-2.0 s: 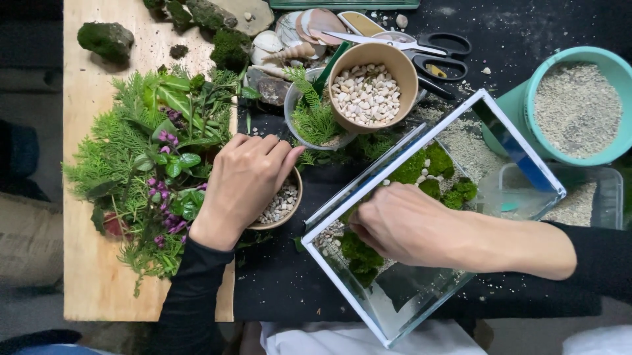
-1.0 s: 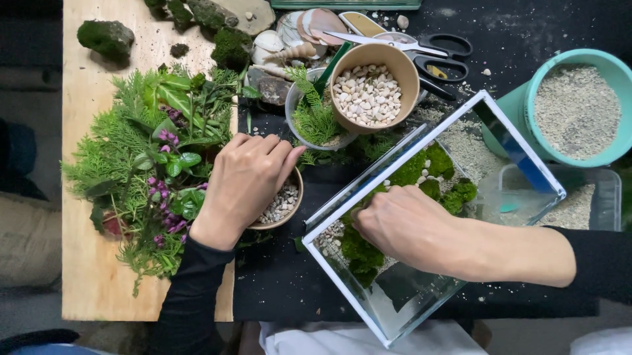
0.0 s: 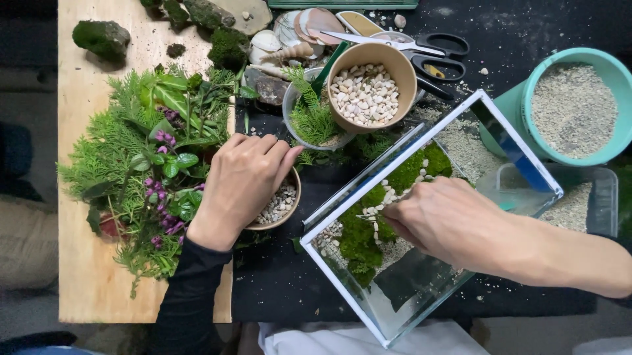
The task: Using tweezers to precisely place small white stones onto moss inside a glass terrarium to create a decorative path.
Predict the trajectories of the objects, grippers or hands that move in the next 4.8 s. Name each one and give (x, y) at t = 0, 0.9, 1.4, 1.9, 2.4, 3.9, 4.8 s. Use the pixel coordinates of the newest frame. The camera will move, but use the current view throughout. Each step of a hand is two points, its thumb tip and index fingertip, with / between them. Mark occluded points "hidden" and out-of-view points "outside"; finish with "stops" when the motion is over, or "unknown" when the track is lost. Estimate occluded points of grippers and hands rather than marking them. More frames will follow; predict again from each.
metal tweezers: (371, 217) (392, 222) hidden hidden hidden (395, 230) hidden
right hand: (398, 221)/(409, 228) (409, 225)/(431, 239) (367, 227)/(398, 233) (365, 227)/(383, 234) (367, 224)/(384, 233) (408, 236)/(444, 245) (383, 212)/(404, 219)

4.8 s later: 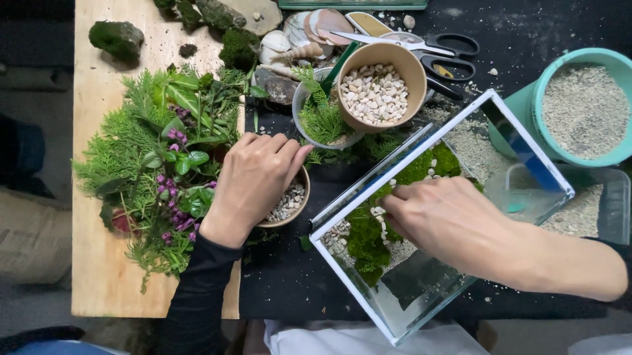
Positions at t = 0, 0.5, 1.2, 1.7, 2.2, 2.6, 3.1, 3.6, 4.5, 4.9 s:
metal tweezers: hidden hidden hidden hidden (385, 204) (401, 206) (400, 209) (399, 207) (399, 207) hidden
right hand: (391, 211)/(412, 218) (372, 235)/(384, 235) (361, 233)/(386, 239) (360, 233)/(384, 237) (402, 212)/(410, 218) (410, 217)/(403, 210) (410, 214)/(406, 213) (413, 213)/(406, 210) (407, 214)/(402, 212) (376, 230)/(382, 229)

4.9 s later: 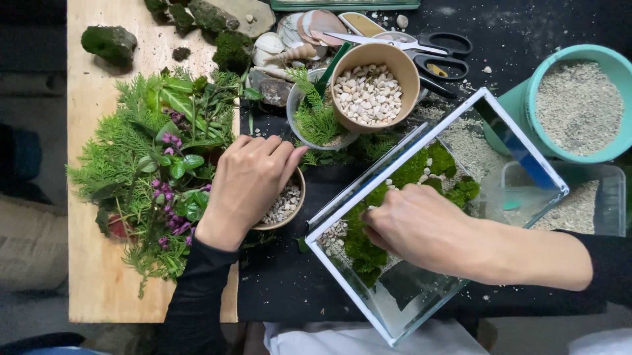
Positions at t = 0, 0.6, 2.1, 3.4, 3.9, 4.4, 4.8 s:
metal tweezers: hidden hidden (409, 201) (396, 207) (455, 148) (389, 82) (384, 77)
right hand: (373, 230)/(379, 229) (365, 229)/(384, 235) (426, 209)/(430, 214) (402, 217)/(405, 206) (455, 165)/(436, 146) (393, 85)/(405, 85) (393, 76)/(382, 73)

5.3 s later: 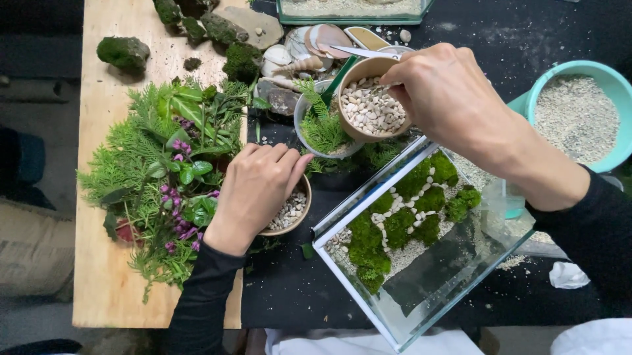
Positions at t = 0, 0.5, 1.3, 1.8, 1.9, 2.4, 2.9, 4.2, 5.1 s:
metal tweezers: (387, 87) (462, 162) (392, 211) (394, 209) (393, 210) (390, 211) hidden hidden (389, 214)
right hand: (393, 86)/(382, 82) (465, 174)/(445, 163) (420, 197)/(399, 200) (406, 203)/(393, 199) (412, 204)/(397, 201) (417, 207)/(398, 201) (411, 207)/(399, 208) (416, 216)/(389, 203) (403, 224)/(403, 222)

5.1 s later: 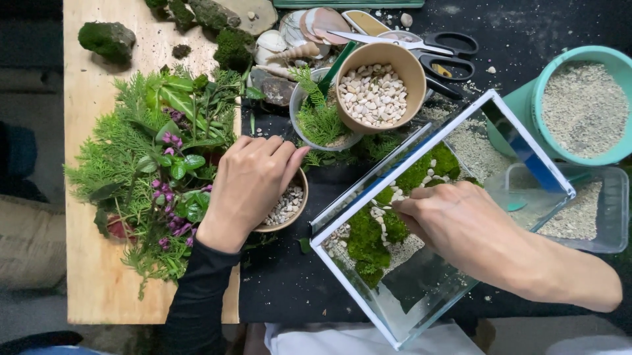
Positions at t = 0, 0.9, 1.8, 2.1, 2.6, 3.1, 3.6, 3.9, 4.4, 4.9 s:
right hand: (403, 219)/(403, 217) (390, 224)/(400, 231) (431, 200)/(406, 198) (425, 203)/(417, 213) (419, 205)/(406, 205) (418, 206)/(412, 210) (417, 207)/(408, 206) (417, 207)/(402, 202) (413, 207)/(405, 207) (416, 202)/(403, 204)

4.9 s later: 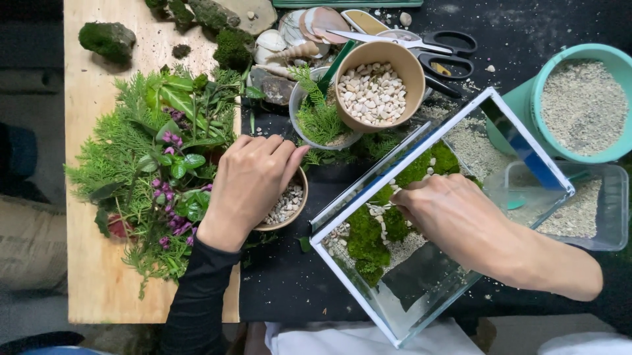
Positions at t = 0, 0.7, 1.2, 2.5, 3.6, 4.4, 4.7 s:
right hand: (415, 201)/(402, 203) (403, 211)/(405, 212) (404, 211)/(398, 215) (401, 213)/(395, 217) (404, 211)/(399, 219) (404, 209)/(398, 217) (414, 202)/(407, 208)

